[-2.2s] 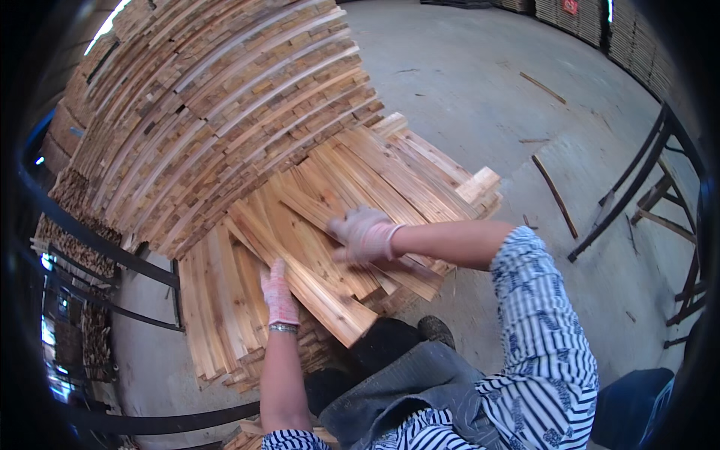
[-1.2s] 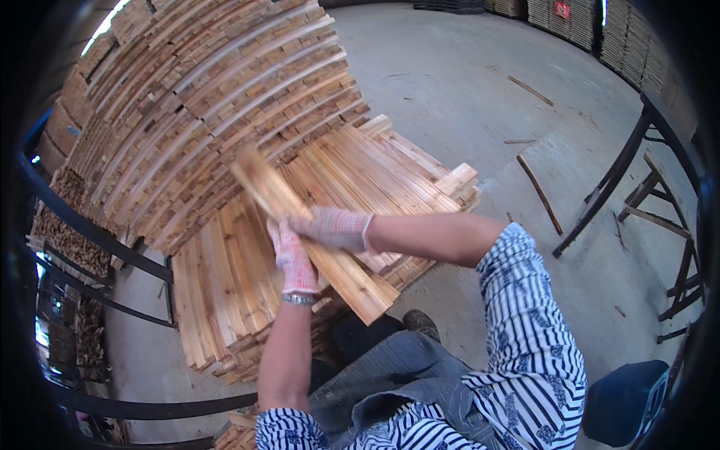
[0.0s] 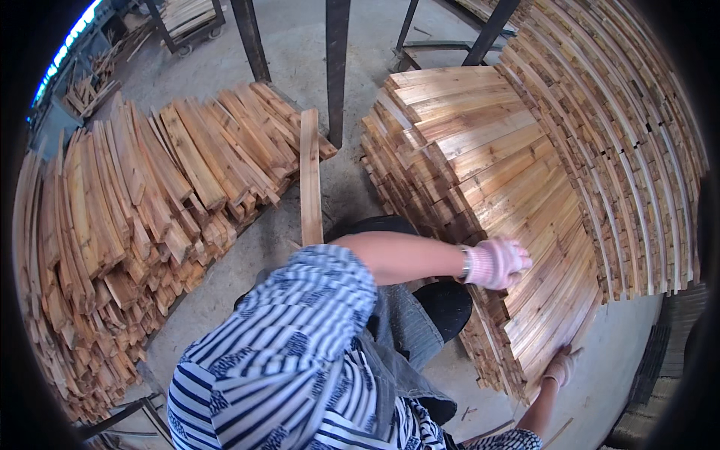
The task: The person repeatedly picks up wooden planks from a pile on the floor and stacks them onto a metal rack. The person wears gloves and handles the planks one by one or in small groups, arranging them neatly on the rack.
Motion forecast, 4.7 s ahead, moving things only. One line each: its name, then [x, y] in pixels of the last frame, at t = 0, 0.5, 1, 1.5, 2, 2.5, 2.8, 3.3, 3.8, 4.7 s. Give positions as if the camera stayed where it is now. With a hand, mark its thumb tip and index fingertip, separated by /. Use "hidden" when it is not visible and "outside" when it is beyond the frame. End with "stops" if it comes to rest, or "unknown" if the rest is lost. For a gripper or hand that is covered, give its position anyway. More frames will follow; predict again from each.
pale narrow wooden plank: [311, 186] [314, 184] [279, 133] [268, 133] [268, 127] [280, 140] [288, 177] [311, 186] hidden hidden
small bunch of wooden planks: [295, 118] [295, 118] [295, 118] [295, 118] [284, 116] [297, 133] [300, 166] [296, 182] [588, 102] [595, 319]
left hand: [520, 278]/[524, 265] [328, 220]/[305, 207] [279, 159]/[273, 156] [297, 167]/[263, 152] [299, 151]/[273, 147] [327, 191]/[296, 171] [297, 187]/[311, 195] [346, 222]/[330, 215] [483, 249]/[515, 193] [503, 230]/[517, 207]
right hand: [568, 345]/[580, 351] [363, 179]/[370, 166] [344, 151]/[350, 161] [327, 146]/[325, 161] [314, 155]/[308, 161] [331, 195]/[355, 192] [334, 239]/[347, 223] [305, 185]/[322, 171] [527, 167]/[652, 145] [584, 312]/[595, 318]

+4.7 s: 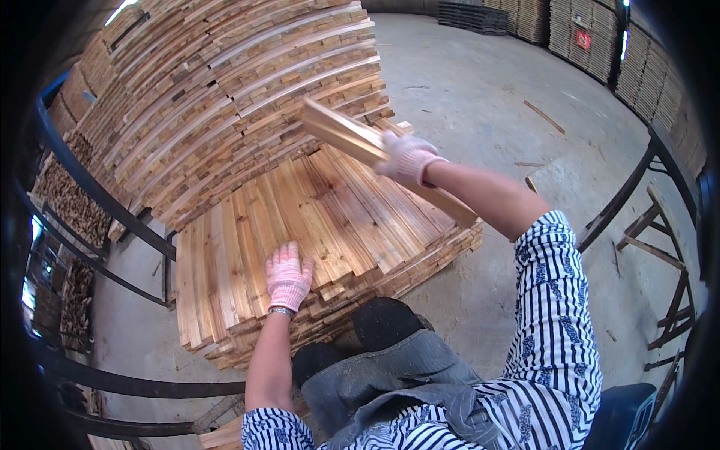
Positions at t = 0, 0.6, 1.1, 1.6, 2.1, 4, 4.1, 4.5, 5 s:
small bunch of wooden planks: [385, 160] [406, 184] [445, 136] [439, 164] [436, 160] [437, 148] stops
knotty wooden plank: hidden hidden hidden hidden hidden [266, 416] [267, 414] [193, 448] outside
light wooden plank: hidden hidden [404, 191] [404, 191] [404, 191] [508, 219] [503, 222] [339, 184] [340, 211]
left hand: [310, 261]/[290, 243] [305, 266]/[291, 250] [303, 269]/[289, 252] [303, 275]/[290, 255] [308, 267]/[293, 248] [287, 402]/[292, 403] [286, 400]/[290, 401] [209, 448]/outside outside
right hand: [383, 168]/[394, 147] [381, 178]/[381, 154] [444, 143]/[438, 134] [425, 150]/[433, 142] [418, 151]/[434, 133] [507, 225]/[513, 200] [503, 226]/[513, 199] [343, 184]/[336, 160] [352, 209]/[324, 195]

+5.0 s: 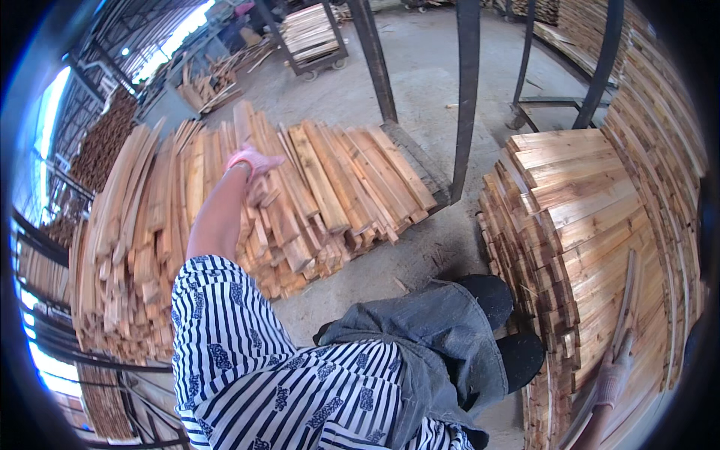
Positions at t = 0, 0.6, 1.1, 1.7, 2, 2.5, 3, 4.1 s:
knotty wooden plank: [266, 178] [260, 180] [373, 151] [689, 179] [696, 207] [608, 275] [622, 241] [633, 207]
light wooden plank: [619, 343] [619, 340] [651, 348] hidden hidden [614, 427] [616, 405] [666, 332]
left hand: [279, 160]/[250, 143] [246, 151]/[252, 151] [315, 81]/[353, 71] [654, 248]/[658, 207] [687, 210]/[680, 206] [598, 260]/[601, 240] [604, 247]/[624, 242] [623, 197]/[637, 199]
right hand: [615, 352]/[635, 327] [615, 351]/[633, 328] [630, 333]/[655, 316] [650, 278]/[690, 276] unknown

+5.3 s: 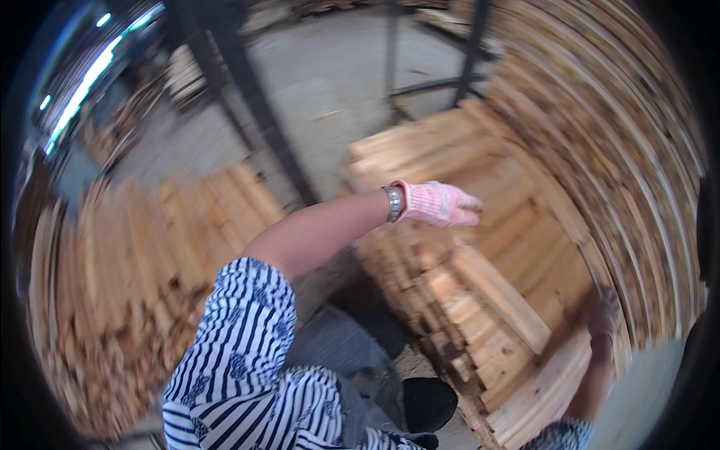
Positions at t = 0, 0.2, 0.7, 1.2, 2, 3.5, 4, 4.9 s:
flat tan wooden plank: [501, 298] [450, 251] [430, 246] [429, 257] [353, 247] [637, 224] [685, 304] [550, 390]
bunch of narrow wooden planks: hidden hidden [132, 251] [132, 251] [125, 251] [607, 150] [599, 101] [457, 230]
left hand: [468, 219]/[473, 203] [378, 204]/[381, 175] [154, 231]/[137, 212] [139, 240]/[112, 234] [126, 228]/[113, 221] [560, 285]/[592, 202] [604, 183]/[602, 85] [440, 237]/[474, 228]
right hand: [599, 305]/[606, 285] [541, 282]/[550, 249] [485, 279]/[481, 216] [469, 278]/[486, 255] [392, 334]/[421, 293] [518, 266]/[594, 235] [629, 348]/[654, 313] [532, 426]/[562, 400]

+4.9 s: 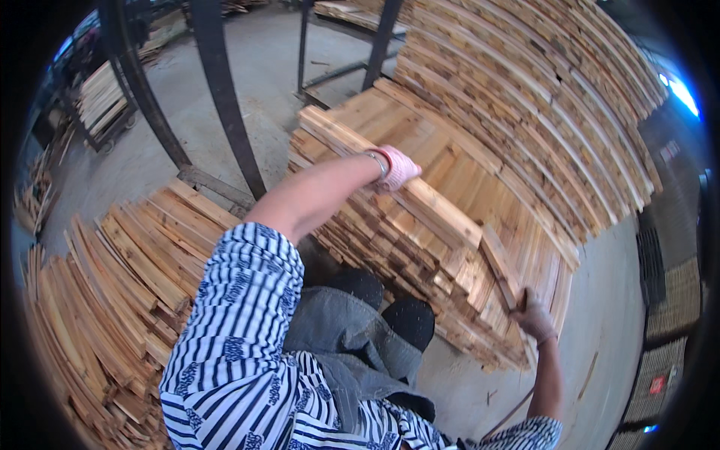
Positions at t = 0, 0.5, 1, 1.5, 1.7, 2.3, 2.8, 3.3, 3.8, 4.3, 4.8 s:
flat tan wooden plank: [512, 287] [525, 300] [499, 294] [503, 285] [505, 297] stops
thin wooden plank: hidden hidden hidden hidden [446, 150] [201, 275] [105, 289] [113, 258] [121, 263] [167, 290] [184, 293]
large bunch of wooden planks: hidden hidden hidden hidden hidden [123, 303] [123, 303] [126, 277] [125, 285] [170, 308] [186, 314]
left hand: [380, 189]/[404, 176] [380, 187]/[403, 171] [375, 186]/[401, 165] [372, 185]/[394, 156] [430, 190]/[424, 134] [187, 342]/[178, 306] [151, 370]/[156, 352] [152, 330]/[145, 320] [123, 305]/[114, 304] [168, 343]/[172, 325] [165, 322]/[181, 307]
right hand: [513, 318]/[526, 291] [529, 317]/[535, 297] [510, 308]/[508, 297] [503, 296]/[511, 279] [461, 296]/[487, 263] [263, 328]/[256, 293] [120, 315]/[127, 271] [129, 276]/[143, 250] [134, 283]/[142, 258] [190, 316]/[194, 285] [186, 314]/[194, 303]

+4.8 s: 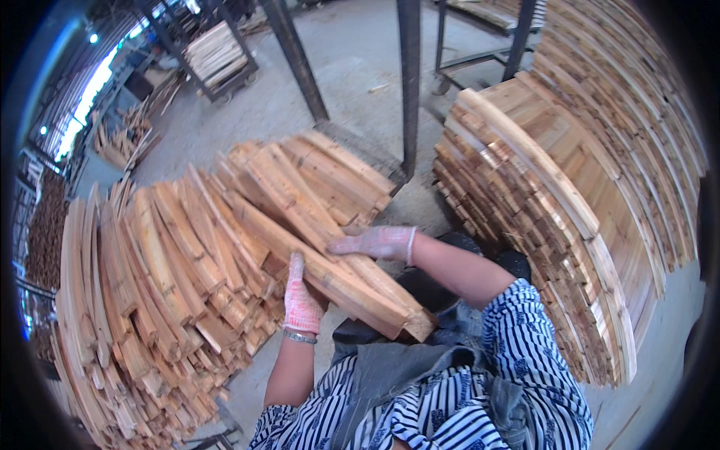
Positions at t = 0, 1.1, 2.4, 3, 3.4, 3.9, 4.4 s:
thin wooden plank: [326, 231] [615, 227] hidden hidden hidden hidden hidden
large bunch of wooden planks: [321, 253] [596, 221] [591, 206] [591, 217] [587, 219] [558, 167] [528, 139]
left hand: [298, 255]/[313, 247] [578, 202]/[566, 187] [551, 140]/[545, 105] [547, 124]/[548, 99] [541, 119]/[532, 86] [534, 108]/[520, 100] [530, 111]/[522, 103]
right hand: [330, 250]/[331, 244] [628, 252]/[607, 206] [615, 196]/[630, 199] [608, 193]/[621, 202] [595, 207]/[618, 199] [563, 137]/[580, 139] [599, 171]/[617, 178]

